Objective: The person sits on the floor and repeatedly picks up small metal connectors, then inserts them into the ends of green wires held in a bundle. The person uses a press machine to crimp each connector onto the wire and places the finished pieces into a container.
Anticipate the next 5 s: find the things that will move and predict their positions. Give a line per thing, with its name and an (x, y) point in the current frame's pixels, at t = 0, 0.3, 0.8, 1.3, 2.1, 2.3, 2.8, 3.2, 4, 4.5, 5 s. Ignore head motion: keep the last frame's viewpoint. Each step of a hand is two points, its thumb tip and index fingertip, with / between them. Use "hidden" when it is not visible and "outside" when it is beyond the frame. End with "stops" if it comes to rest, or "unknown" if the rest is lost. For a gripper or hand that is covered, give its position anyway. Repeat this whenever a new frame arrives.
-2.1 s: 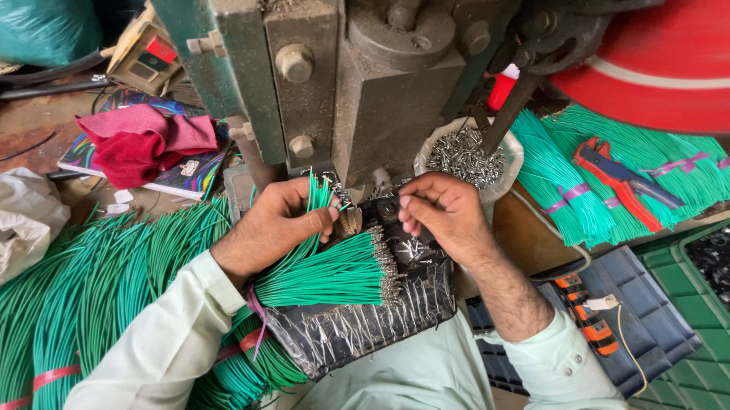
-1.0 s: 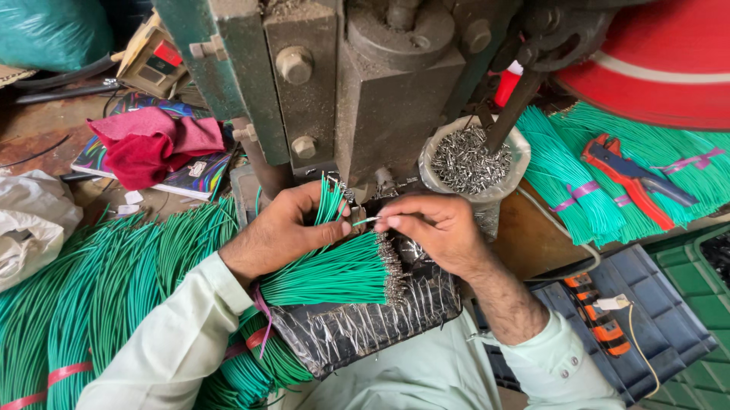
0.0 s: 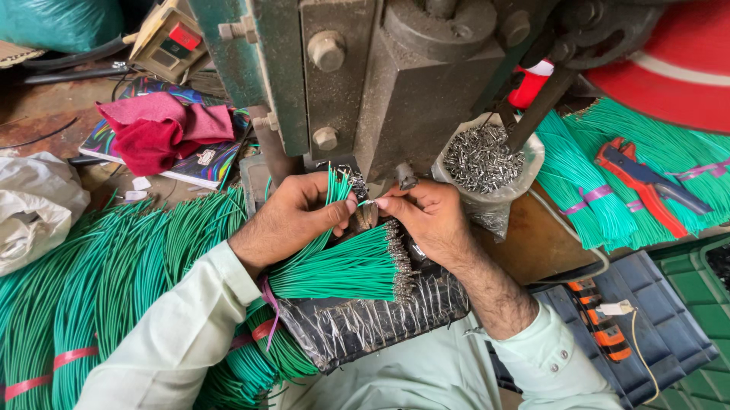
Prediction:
left hand: (353, 206)/(354, 213) (353, 207)/(352, 212) (353, 208)/(354, 211) (350, 207)/(353, 213) (359, 224)/(359, 214) (355, 212)/(358, 213) stops
right hand: (385, 205)/(381, 200) (384, 202)/(380, 198) (431, 240)/(429, 232) (390, 202)/(386, 196) (410, 225)/(403, 217) (424, 244)/(427, 236) (392, 201)/(386, 195) (385, 201)/(383, 197) (428, 241)/(432, 236) (388, 202)/(382, 197) (389, 210)/(383, 204)

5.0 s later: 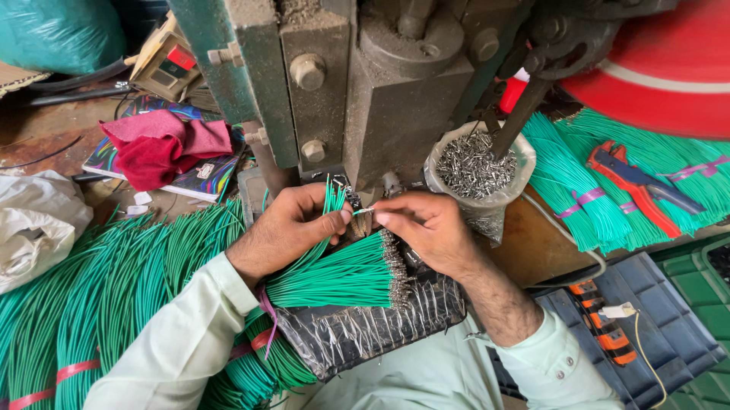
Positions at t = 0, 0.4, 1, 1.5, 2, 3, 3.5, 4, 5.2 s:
left hand: (349, 216)/(352, 220) (346, 222)/(351, 220) (345, 223)/(351, 221) (345, 220)/(349, 220) (343, 216)/(349, 215) (344, 217)/(345, 224) (346, 217)/(349, 225) (347, 218)/(350, 221) (352, 232)/(353, 222)
right hand: (382, 218)/(376, 213) (428, 250)/(431, 246) (380, 215)/(377, 210) (379, 216)/(375, 209) (418, 242)/(414, 237) (383, 212)/(379, 205) (378, 215)/(377, 212) (420, 254)/(418, 249) (419, 245)/(409, 239)

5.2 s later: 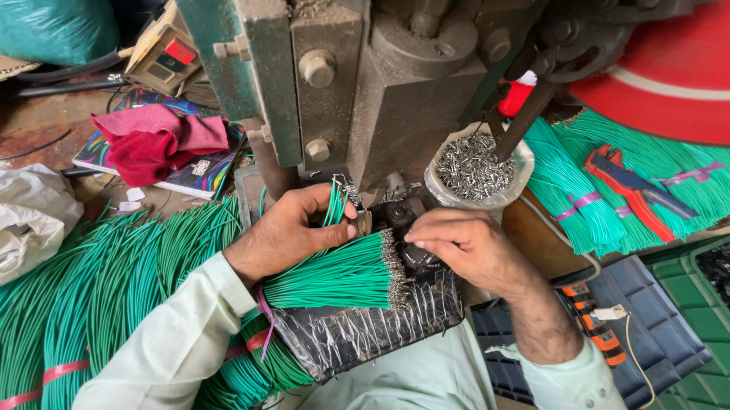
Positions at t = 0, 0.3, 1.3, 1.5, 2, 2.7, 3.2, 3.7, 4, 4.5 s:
left hand: (352, 233)/(352, 222) (347, 217)/(352, 218) (345, 217)/(349, 220) (345, 216)/(348, 220) (347, 224)/(351, 219) (349, 217)/(351, 223) (350, 228)/(350, 223) (350, 221)/(349, 221) stops
right hand: (418, 246)/(409, 239) (424, 250)/(423, 244) (378, 210)/(373, 204) (377, 212)/(373, 206) (421, 250)/(416, 242) (379, 214)/(375, 209) (391, 230)/(385, 221) (405, 233)/(403, 225) (384, 209)/(379, 206) (379, 213)/(376, 208)

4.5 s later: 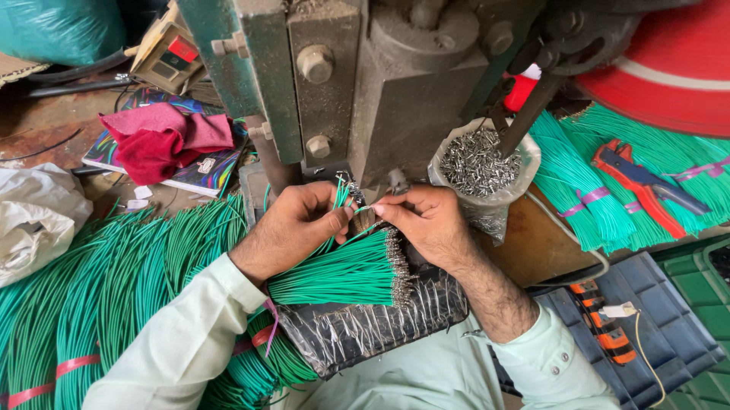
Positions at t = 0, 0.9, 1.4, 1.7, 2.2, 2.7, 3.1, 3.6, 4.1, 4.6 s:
tied bundle of green wires: (336, 276) (336, 275) (336, 275) (335, 275) (339, 274) (351, 278) (355, 290) (345, 289) (339, 290) (339, 290)
left hand: (351, 213)/(351, 220) (349, 213)/(349, 219) (350, 212)/(348, 220) (350, 212)/(348, 220) (355, 228)/(354, 220) (357, 241)/(338, 233) (360, 265)/(359, 250) (351, 222)/(352, 219) (349, 217)/(343, 214) (347, 214)/(350, 218)
right hand: (381, 209)/(379, 204) (400, 203)/(396, 199) (382, 204)/(380, 201) (380, 208)/(376, 202) (399, 218)/(392, 210) (474, 174)/(471, 168) (441, 245)/(436, 240) (437, 221)/(432, 215) (387, 205)/(382, 199) (380, 210)/(378, 204)

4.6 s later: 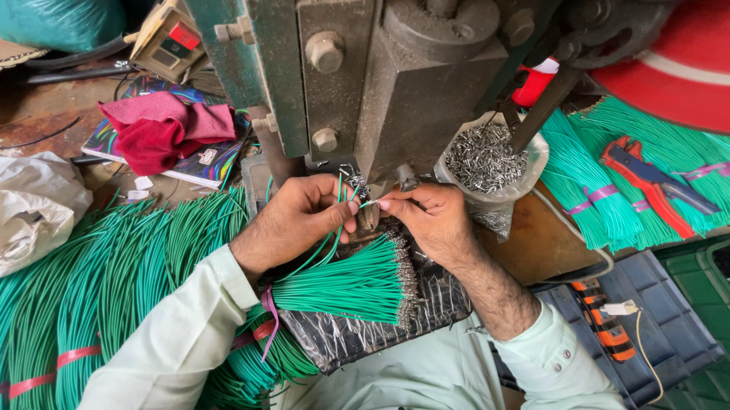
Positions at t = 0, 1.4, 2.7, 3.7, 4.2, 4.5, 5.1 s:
right hand: (387, 205)/(384, 199) (388, 206)/(384, 200) (388, 204)/(385, 202) (444, 214)/(432, 200) (392, 202)/(387, 197) (388, 206)/(385, 202) (425, 249)/(422, 241)

